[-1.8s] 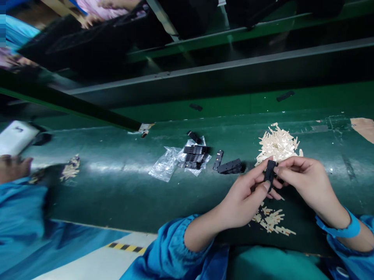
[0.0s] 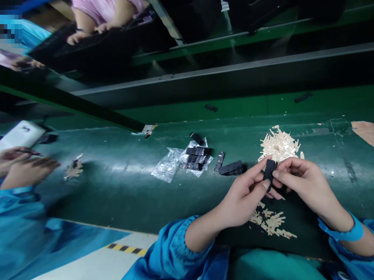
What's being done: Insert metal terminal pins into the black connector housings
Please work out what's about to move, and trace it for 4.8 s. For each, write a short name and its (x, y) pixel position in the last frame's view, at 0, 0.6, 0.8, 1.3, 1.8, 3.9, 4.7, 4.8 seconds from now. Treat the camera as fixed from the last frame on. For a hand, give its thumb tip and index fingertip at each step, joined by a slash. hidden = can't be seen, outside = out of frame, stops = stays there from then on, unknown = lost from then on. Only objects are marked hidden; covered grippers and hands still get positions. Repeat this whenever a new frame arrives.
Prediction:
black connector housing: (269, 173) (271, 176) (272, 176) (269, 178) (269, 177) (297, 105) stops
left hand: (270, 183)/(272, 155) (272, 185)/(275, 157) (273, 183)/(277, 159) (267, 177)/(279, 163) (267, 176)/(279, 167) (253, 217)/(260, 216) (276, 190)/(283, 186) (278, 189)/(285, 186)
right hand: (272, 174)/(277, 178) (275, 170)/(281, 181) (274, 170)/(280, 181) (269, 180)/(276, 185) (282, 172)/(284, 174) (281, 203)/(286, 203) (282, 194)/(290, 198) (282, 192)/(292, 195)

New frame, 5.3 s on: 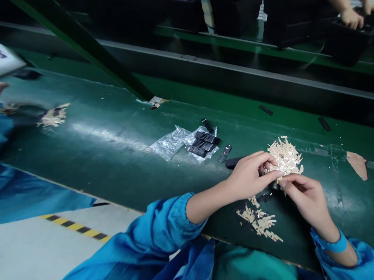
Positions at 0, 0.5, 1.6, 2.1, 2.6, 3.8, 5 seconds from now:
left hand: (280, 174)/(276, 171) (275, 178)/(281, 180) (284, 179)/(285, 184) (276, 180)/(278, 184) (280, 184)/(284, 186) (280, 182)/(281, 181) (286, 187)/(283, 191)
right hand: (280, 182)/(279, 188) (283, 183)/(280, 186) (286, 185)/(285, 194) (287, 183)/(285, 184) (286, 184)/(280, 189) (286, 186)/(287, 181) (287, 181)/(287, 185)

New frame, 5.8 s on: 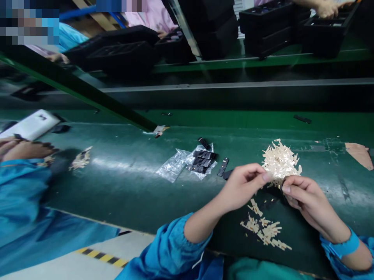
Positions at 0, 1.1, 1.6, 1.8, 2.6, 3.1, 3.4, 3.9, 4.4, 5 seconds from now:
left hand: (271, 174)/(265, 183) (276, 190)/(280, 169) (276, 193)/(281, 171) (276, 192)/(281, 171) (276, 192)/(281, 170) (277, 193)/(282, 171) stops
right hand: (281, 187)/(284, 194) (286, 181)/(286, 183) (285, 182)/(285, 184) (284, 181)/(285, 184) (286, 181)/(286, 183) (284, 181)/(285, 184) (284, 182)/(285, 184) (284, 183)/(284, 184) (284, 183)/(285, 184) (283, 182)/(284, 187)

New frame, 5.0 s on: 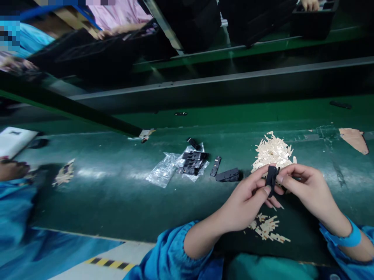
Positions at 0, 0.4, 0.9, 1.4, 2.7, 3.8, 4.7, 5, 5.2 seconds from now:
black connector housing: (271, 179) (271, 179) (271, 179) (271, 178) (270, 187) (285, 129) (299, 112) stops
left hand: (272, 188)/(277, 166) (272, 189)/(278, 166) (271, 190)/(278, 166) (274, 186)/(279, 166) (268, 186)/(282, 177) (246, 173)/(249, 152) (266, 203)/(266, 205) (266, 205)/(267, 208) (263, 207)/(265, 208)
right hand: (276, 177)/(278, 182) (275, 179)/(280, 186) (274, 179)/(281, 187) (271, 180)/(277, 188) (285, 178)/(288, 181) (291, 127)/(296, 140) (273, 206)/(275, 203) (274, 203)/(272, 210) (274, 201)/(275, 208)

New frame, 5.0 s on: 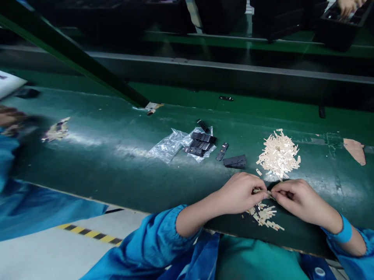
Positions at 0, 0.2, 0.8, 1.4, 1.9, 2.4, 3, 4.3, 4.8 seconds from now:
small black and gold terminal strip: (270, 194) (271, 189) (278, 177) (282, 172) (283, 171) (281, 170) (281, 168) (288, 170) (286, 171)
left hand: (268, 194)/(267, 198) (263, 196)/(265, 198) (278, 177)/(278, 177) (279, 169)/(287, 170) (277, 174)/(284, 169) (277, 170)/(281, 172) (278, 167)/(281, 170) (289, 173)/(287, 174) (293, 169)/(281, 173)
right hand: (275, 194)/(271, 201) (275, 192)/(275, 199) (280, 179)/(278, 186) (286, 172)/(281, 175) (289, 174)/(285, 180) (286, 171)/(284, 171) (288, 169)/(290, 179) (289, 168)/(290, 173) (284, 173)/(284, 175)

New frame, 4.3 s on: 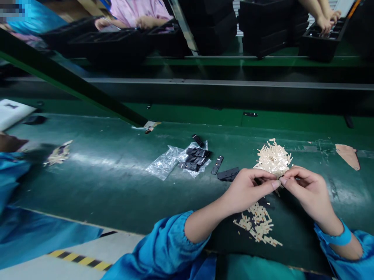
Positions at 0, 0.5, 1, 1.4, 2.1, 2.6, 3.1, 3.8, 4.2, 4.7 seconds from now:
black connector housing: hidden hidden hidden (231, 173) (265, 182) (268, 181) stops
left hand: (280, 185)/(280, 186) (283, 181)/(274, 185) (263, 167)/(260, 170) (230, 172)/(226, 177) (267, 186)/(271, 165) (265, 189)/(273, 164) (266, 192)/(273, 165) stops

